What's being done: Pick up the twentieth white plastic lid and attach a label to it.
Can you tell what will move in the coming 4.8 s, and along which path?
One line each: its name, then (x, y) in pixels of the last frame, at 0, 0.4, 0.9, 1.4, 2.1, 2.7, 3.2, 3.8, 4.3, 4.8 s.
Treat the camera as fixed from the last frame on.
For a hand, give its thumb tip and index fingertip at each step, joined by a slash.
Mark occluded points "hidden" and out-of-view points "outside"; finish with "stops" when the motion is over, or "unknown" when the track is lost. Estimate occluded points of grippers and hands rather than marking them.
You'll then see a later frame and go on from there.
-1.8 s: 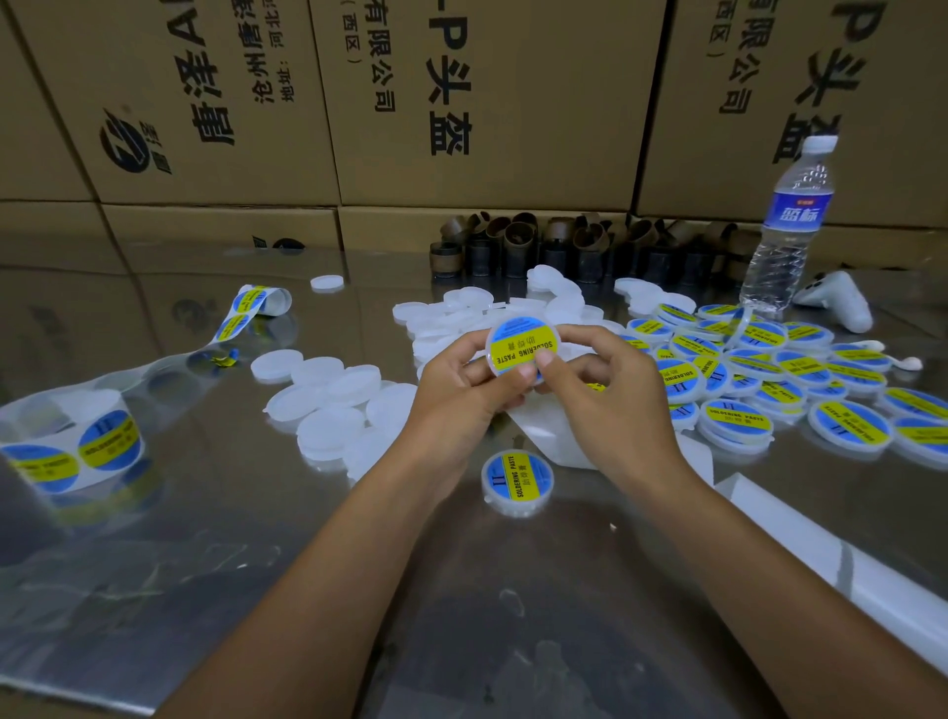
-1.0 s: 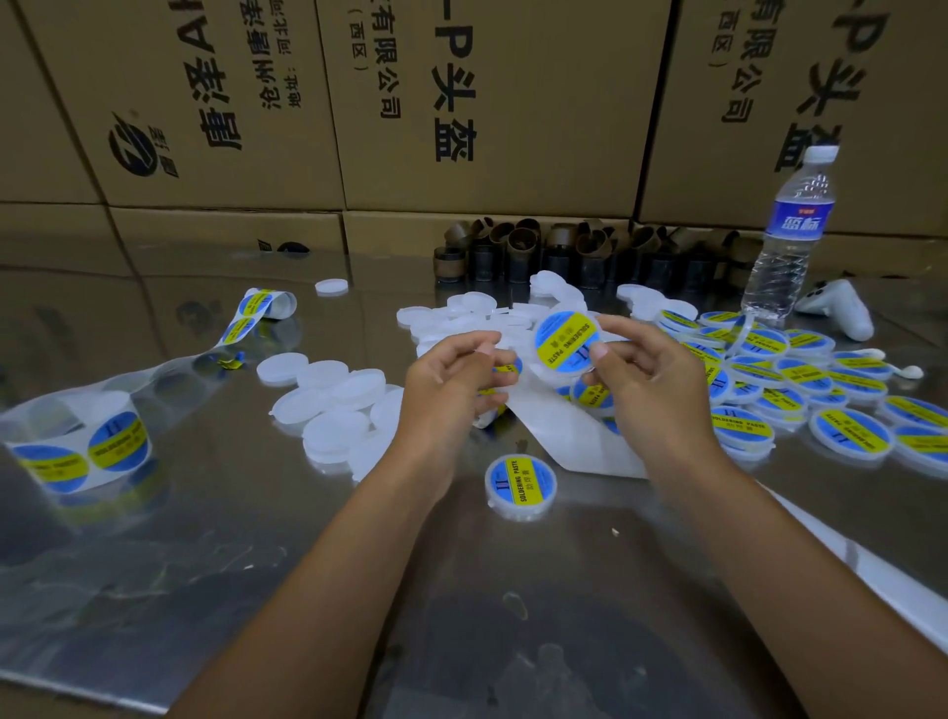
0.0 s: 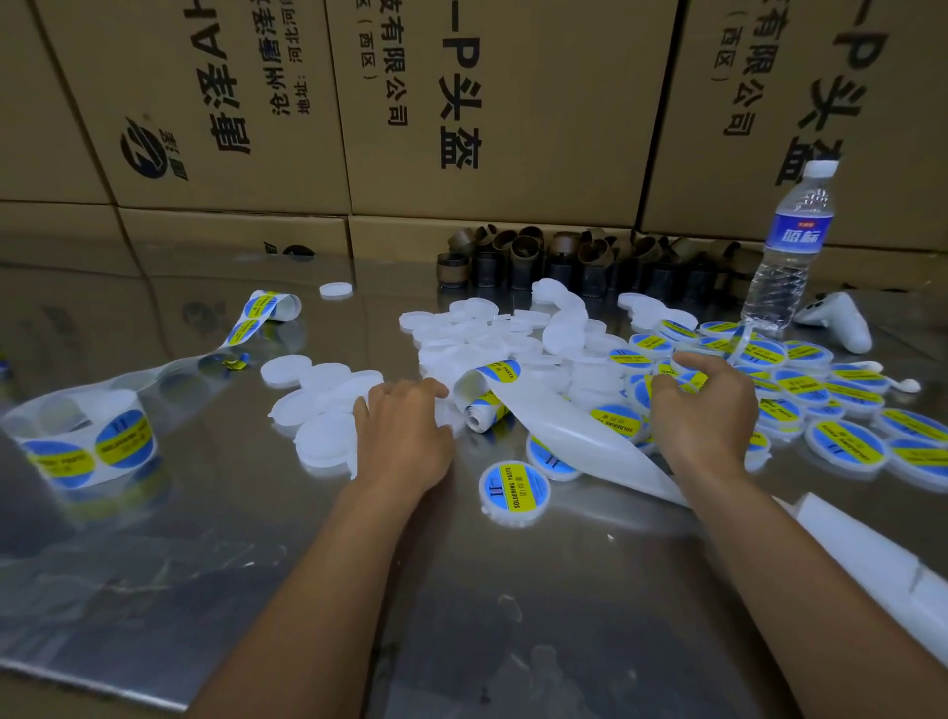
white plastic lid: (443, 411) (446, 410) (425, 352) (483, 366) (497, 403) (479, 401) (474, 418) (463, 392) (493, 404) (492, 405)
label strip with white backing paper: (575, 431) (575, 431) (575, 431) (575, 431) (575, 431) (547, 428) (576, 397) (548, 407) (551, 434) (549, 437)
round blue and yellow label: hidden hidden hidden hidden hidden hidden (530, 355) (504, 355) (543, 380) (539, 384)
left hand: (439, 414)/(440, 377) (436, 404)/(448, 385) (391, 335)/(415, 327) (499, 381)/(526, 360) (475, 339)/(529, 369) (485, 368)/(498, 359) (491, 369)/(500, 381) (492, 359)/(487, 347) (531, 380)/(537, 357) (512, 351)/(534, 361)
right hand: (659, 376)/(671, 351) (661, 371)/(660, 344) (642, 356)/(636, 332) (517, 379)/(512, 347) (518, 374)/(518, 375) (544, 394)/(553, 361) (596, 367)/(601, 337) (569, 385)/(556, 359) (551, 375)/(553, 338) (542, 378)/(544, 350)

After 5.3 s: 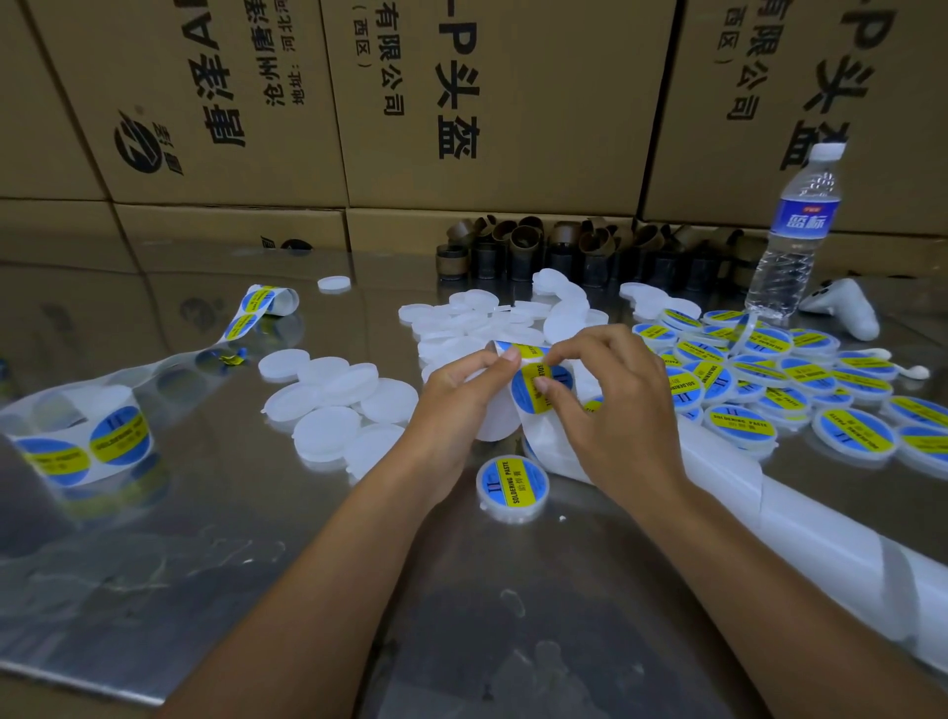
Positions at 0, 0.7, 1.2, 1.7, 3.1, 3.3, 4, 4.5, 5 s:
white plastic lid: (493, 405) (479, 395) (466, 390) (486, 380) (503, 385) (506, 386) (512, 387) (518, 389) (509, 379)
label strip with white backing paper: (550, 434) (548, 434) (549, 414) (577, 417) (571, 407) stops
round blue and yellow label: (538, 387) (541, 388) (555, 353) (552, 321) (503, 384) (506, 386) (512, 387) (518, 389) (509, 379)
left hand: (516, 349)/(532, 371) (508, 346)/(505, 361) (503, 343)/(497, 360) (475, 313)/(510, 339) (468, 317)/(533, 348) (510, 336)/(539, 347) (522, 345)/(554, 337) (531, 349)/(560, 332) (509, 338)/(541, 318)
right hand: (541, 378)/(548, 362) (565, 379)/(553, 374) (589, 361)/(580, 352) (561, 337)/(578, 327) (515, 383)/(532, 379) (515, 382)/(532, 378) (521, 365)/(542, 379) (519, 367)/(548, 383) (490, 390)/(531, 380)

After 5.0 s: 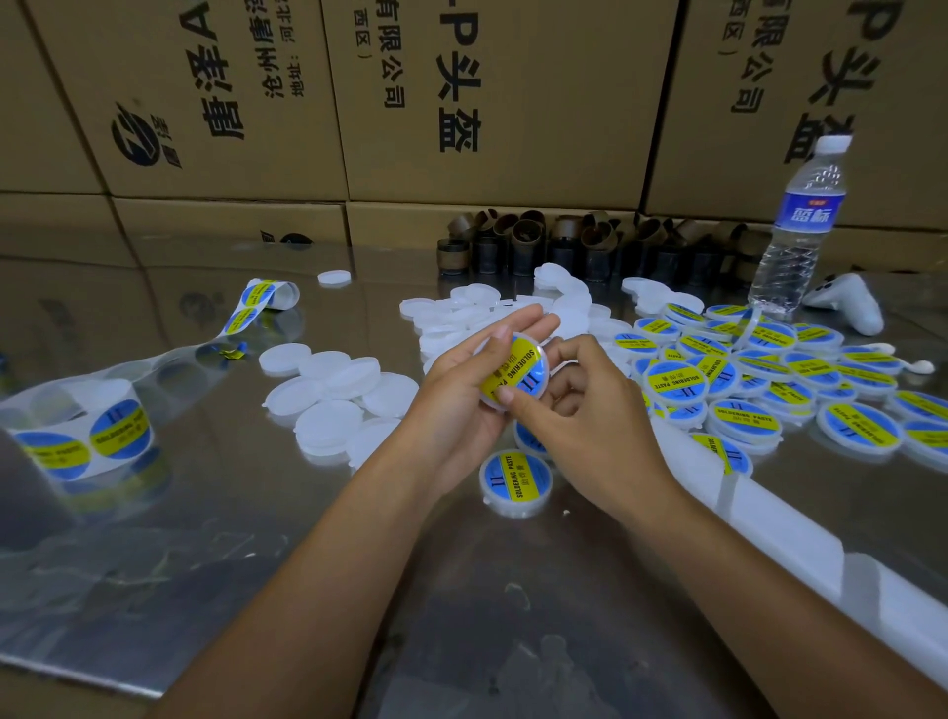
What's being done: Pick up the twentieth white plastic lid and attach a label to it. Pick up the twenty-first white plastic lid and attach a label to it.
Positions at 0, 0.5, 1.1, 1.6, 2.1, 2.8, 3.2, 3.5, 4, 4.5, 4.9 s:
white plastic lid: (514, 372) (507, 372) (509, 363) (633, 329) (643, 364) (642, 376) hidden hidden hidden hidden hidden
white plastic lid: hidden hidden hidden hidden hidden (407, 390) (438, 359) (468, 330) (506, 365) (483, 382) (479, 390)
label strip with white backing paper: (576, 400) (576, 400) (576, 400) (576, 400) (576, 400) (576, 400) (576, 400) (576, 400) (576, 400) (576, 400) (547, 406)
round blue and yellow label: (514, 372) (507, 372) (509, 363) (633, 329) (643, 363) (642, 375) hidden hidden hidden hidden hidden
left hand: (514, 330)/(546, 311) (529, 344)/(545, 323) (525, 343)/(538, 322) (475, 331)/(481, 320) (380, 341)/(390, 330) (378, 393)/(388, 361) (421, 349)/(430, 333) (437, 311)/(454, 302) (481, 322)/(508, 326) (493, 346)/(507, 343) (493, 357)/(501, 345)
right hand: (494, 383)/(535, 374) (529, 354)/(533, 377) (534, 356)/(536, 363) (657, 332)/(652, 334) (651, 370)/(649, 367) (661, 347)/(667, 318) (645, 344)/(644, 314) (564, 356)/(551, 326) (524, 358)/(528, 338) (556, 375)/(573, 323) (557, 376)/(555, 332)

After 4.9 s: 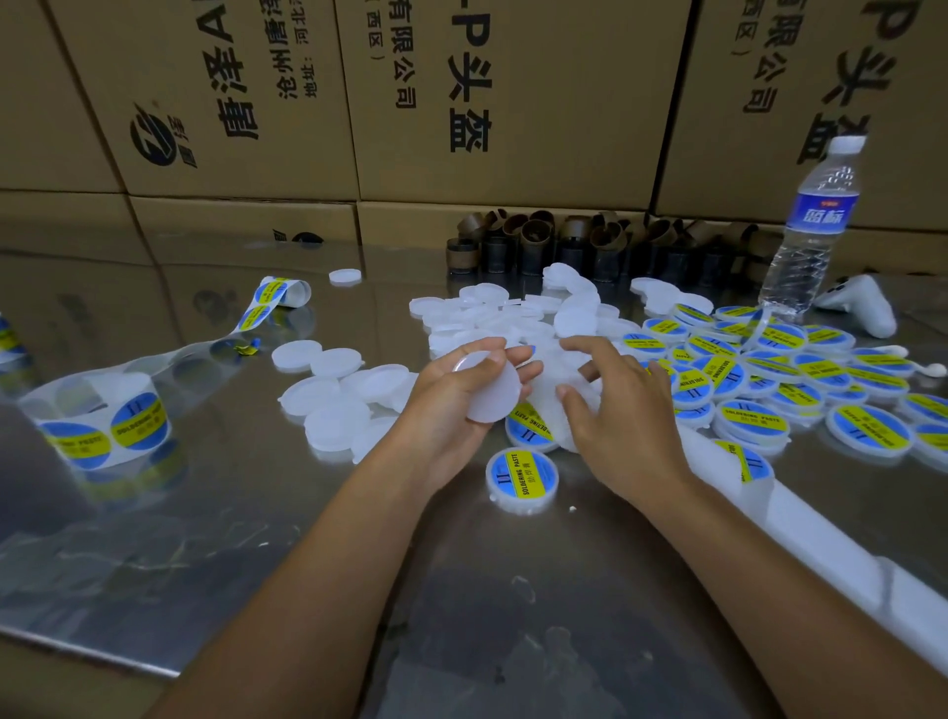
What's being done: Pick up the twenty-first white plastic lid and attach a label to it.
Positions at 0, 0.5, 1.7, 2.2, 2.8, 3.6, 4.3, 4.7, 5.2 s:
white plastic lid: (487, 387) (491, 405) (501, 398) (496, 403) (468, 398) (488, 379) (500, 381) (507, 382) (511, 384)
label strip with white backing paper: (554, 403) (582, 394) (558, 425) (558, 427) (554, 412) (546, 446) stops
round blue and yellow label: hidden (535, 337) (552, 369) (547, 378) (543, 381) (555, 333) (500, 381) (507, 382) (511, 384)
left hand: (501, 355)/(509, 343) (489, 334)/(525, 359) (516, 335)/(545, 359) (513, 338)/(539, 364) (499, 340)/(499, 361) (459, 305)/(517, 335) (457, 307)/(527, 341) (468, 307)/(537, 346) (527, 346)/(547, 339)
right hand: (564, 375)/(563, 331) (590, 352)/(577, 349) (556, 364)/(561, 327) (554, 364)/(555, 349) (580, 360)/(564, 365) (574, 336)/(578, 330) (511, 381)/(521, 380) (518, 376)/(527, 380) (518, 375)/(526, 376)

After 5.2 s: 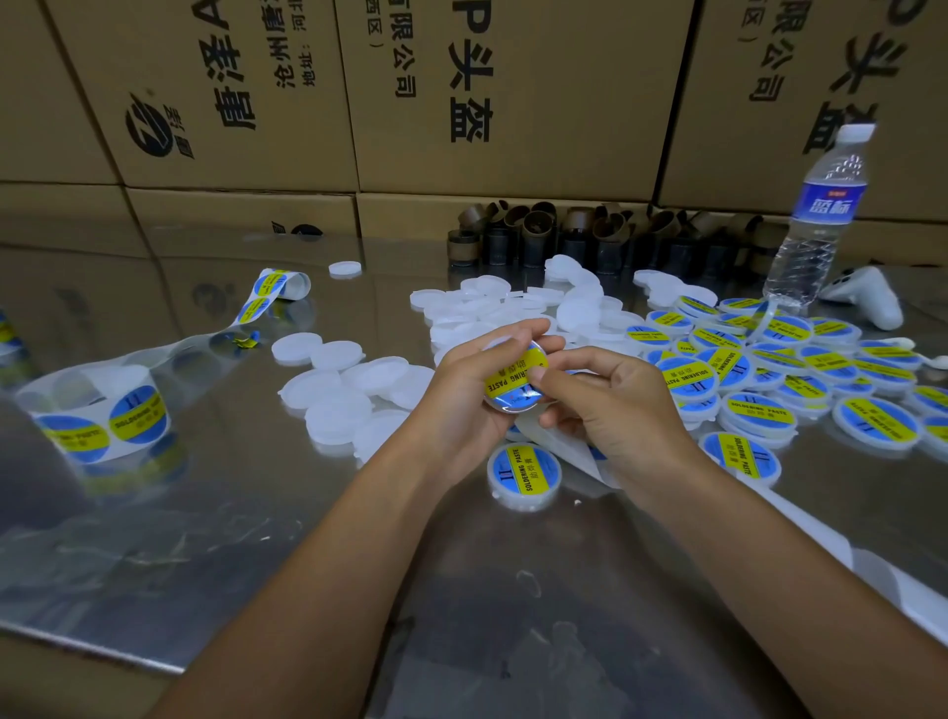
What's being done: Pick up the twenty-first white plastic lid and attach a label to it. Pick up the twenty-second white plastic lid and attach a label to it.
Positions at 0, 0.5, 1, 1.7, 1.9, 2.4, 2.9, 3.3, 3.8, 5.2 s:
white plastic lid: (515, 377) (518, 375) (531, 371) (529, 373) (531, 372) (540, 353) (548, 351) (544, 347) (627, 323) (623, 382)
round blue and yellow label: (515, 377) (518, 375) (531, 371) (529, 373) (531, 372) (540, 353) (548, 351) (544, 347) (627, 322) (623, 379)
left hand: (532, 338)/(552, 330) (534, 336)/(559, 322) (534, 331)/(569, 310) (531, 331)/(565, 316) (533, 332)/(565, 316) (540, 348)/(559, 349) (554, 363)/(567, 348) (534, 335)/(563, 339) (504, 329)/(509, 317) (397, 387)/(417, 361)
right hand: (523, 367)/(531, 368) (533, 353)/(542, 371) (533, 344)/(561, 364) (539, 343)/(565, 356) (539, 338)/(549, 361) (555, 337)/(566, 348) (577, 323)/(573, 354) (542, 344)/(570, 346) (646, 310)/(651, 325) (658, 341)/(664, 318)

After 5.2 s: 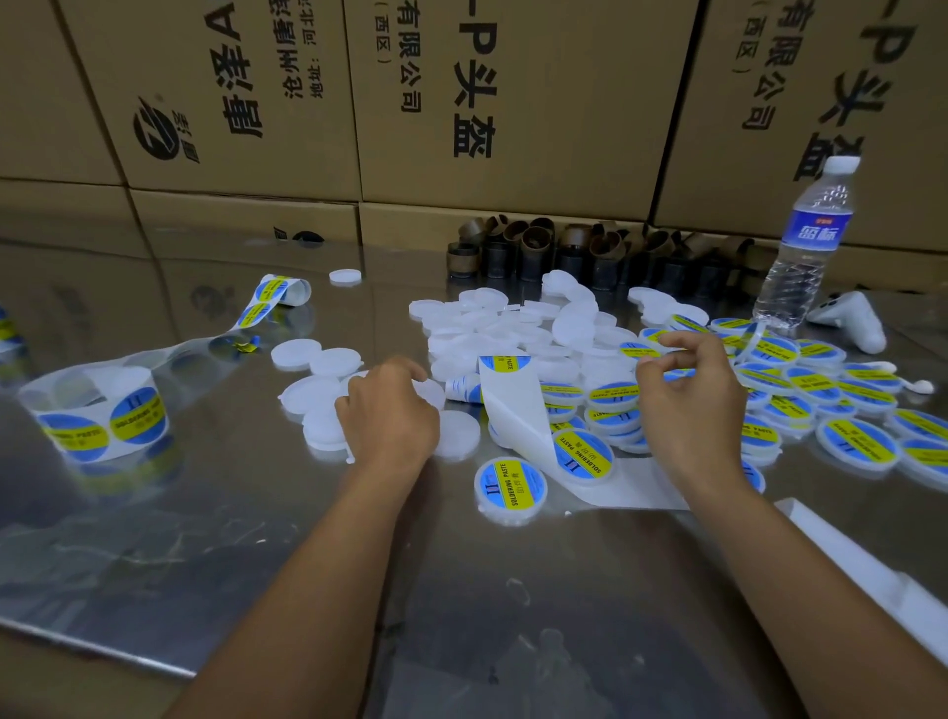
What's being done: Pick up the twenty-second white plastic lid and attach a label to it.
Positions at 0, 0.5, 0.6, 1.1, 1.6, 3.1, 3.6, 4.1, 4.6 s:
white plastic lid: (427, 394) (452, 349) (471, 338) (530, 355) (498, 380) (484, 393) (466, 374) (487, 387) (491, 389)
label strip with white backing paper: (521, 418) (521, 418) (521, 418) (521, 418) (521, 418) (562, 420) (544, 424) (549, 443) (551, 446)
left hand: (394, 396)/(415, 371) (448, 337)/(456, 318) (451, 331)/(464, 313) (499, 349)/(529, 328) (526, 363)/(541, 350) (496, 338)/(520, 355) (499, 349)/(495, 319) (524, 370)/(529, 354) (543, 368)/(541, 361)
right hand: (649, 359)/(655, 336) (604, 363)/(597, 348) (585, 368)/(574, 349) (554, 358)/(556, 347) (532, 370)/(532, 363) (544, 358)/(557, 363) (545, 380)/(550, 379) (551, 370)/(555, 332) (549, 374)/(555, 345)

